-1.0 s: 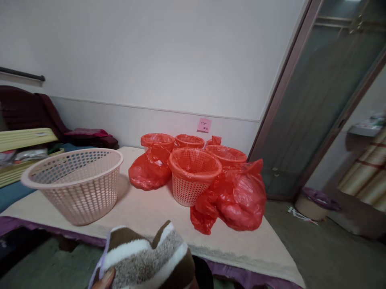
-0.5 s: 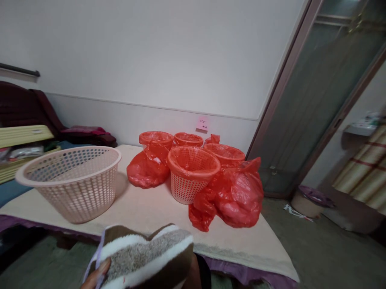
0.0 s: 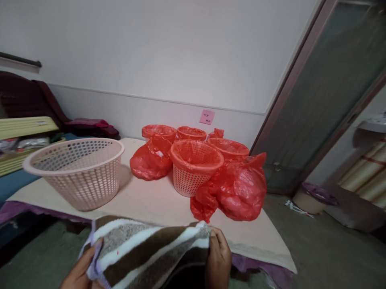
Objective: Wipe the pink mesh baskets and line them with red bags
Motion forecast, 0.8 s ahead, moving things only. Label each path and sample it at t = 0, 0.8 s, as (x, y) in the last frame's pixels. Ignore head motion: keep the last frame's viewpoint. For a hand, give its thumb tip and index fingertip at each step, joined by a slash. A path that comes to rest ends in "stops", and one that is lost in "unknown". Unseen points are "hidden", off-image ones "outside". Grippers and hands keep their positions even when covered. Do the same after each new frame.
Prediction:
brown and white striped cloth: (148, 250) (153, 241)
right hand: (209, 229)/(202, 232) (165, 258)/(161, 242)

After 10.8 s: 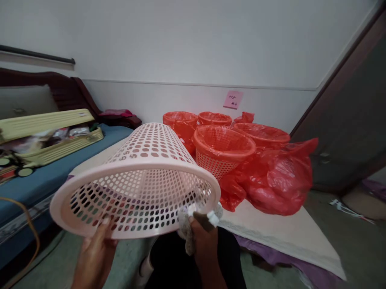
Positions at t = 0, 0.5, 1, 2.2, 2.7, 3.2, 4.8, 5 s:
pink mesh basket: (140, 185) (155, 188) (145, 189) (137, 193) (176, 205) (177, 216) (181, 212) (178, 211)
brown and white striped cloth: (196, 222) (193, 225) (212, 206) (145, 258) (156, 204) hidden hidden (158, 206)
left hand: (108, 213)/(110, 204) (120, 222)/(125, 214) (107, 215)/(108, 209) (132, 230)/(130, 223) (140, 236)/(134, 224) (130, 237)/(130, 224) (132, 235)/(142, 228) (129, 229)/(135, 219)
right hand: (191, 214)/(194, 213) (189, 218)/(191, 217) (199, 208)/(204, 205) (143, 256)/(146, 237) (146, 224)/(148, 207) (154, 198)/(150, 191) unknown

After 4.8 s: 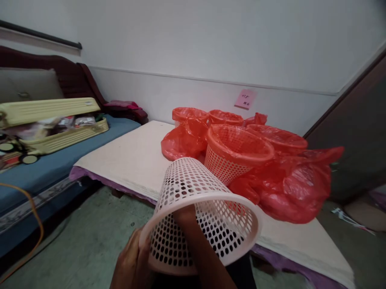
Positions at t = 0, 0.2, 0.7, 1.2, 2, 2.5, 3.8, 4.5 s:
pink mesh basket: (198, 215) (193, 213) (201, 211) (200, 217) (197, 209) (198, 203) (197, 203) (187, 223)
brown and white striped cloth: hidden (169, 205) (165, 229) (172, 206) (169, 218) (166, 230) (167, 228) (170, 209)
left hand: (148, 237)/(156, 228) (144, 229)/(148, 218) (155, 211)/(156, 202) (151, 222)/(154, 213) (152, 198)/(154, 193) (151, 211)/(151, 201) (157, 213)/(157, 203) (141, 233)/(143, 220)

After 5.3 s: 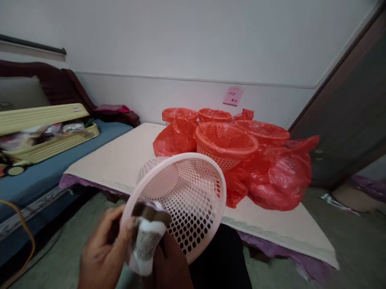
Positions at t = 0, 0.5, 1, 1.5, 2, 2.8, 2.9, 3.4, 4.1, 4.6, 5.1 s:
pink mesh basket: (176, 206) (174, 217) (173, 209) (182, 201) (176, 218) (184, 200) (185, 198) (176, 219) (173, 206) (175, 213) (178, 201)
brown and white striped cloth: (148, 236) (168, 200) (150, 234) (159, 222) (170, 201) (163, 224) (163, 218) (173, 194) (146, 239) (162, 219) (158, 222)
left hand: (132, 217)/(130, 207) (124, 223)/(126, 212) (127, 206)/(130, 197) (143, 224)/(141, 210) (135, 223)/(137, 212) (150, 217)/(148, 202) (150, 228)/(148, 211) (130, 222)/(132, 213) (132, 195)/(131, 191) (126, 215)/(127, 205) (146, 188)/(147, 183)
right hand: (144, 258)/(142, 240) (177, 211)/(174, 209) (153, 268)/(151, 244) (147, 251)/(147, 221) (171, 212)/(170, 207) (153, 243)/(150, 224) (153, 236)/(153, 215) (174, 208)/(172, 203) (148, 258)/(146, 246) (169, 236)/(167, 230) (157, 251)/(154, 229)

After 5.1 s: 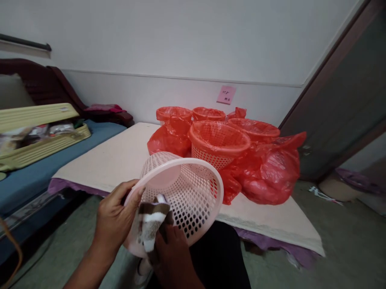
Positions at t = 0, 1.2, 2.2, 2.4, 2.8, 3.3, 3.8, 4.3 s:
pink mesh basket: (173, 201) (170, 212) (175, 221) (176, 219) (174, 207) (172, 204) (166, 210) (168, 204)
brown and white striped cloth: (153, 223) (148, 240) (175, 197) (164, 212) (151, 230) (145, 229) (159, 224) (146, 231)
left hand: (139, 189)/(141, 184) (125, 200)/(127, 191) (132, 230)/(137, 215) (132, 222)/(136, 208) (134, 195)/(138, 185) (125, 226)/(124, 215) (122, 204)/(125, 193) (134, 205)/(134, 195)
right hand: (153, 252)/(150, 231) (154, 263)/(152, 251) (180, 203)/(179, 196) (169, 224)/(167, 222) (158, 256)/(154, 238) (132, 257)/(134, 226) (165, 246)/(161, 231) (148, 255)/(144, 234)

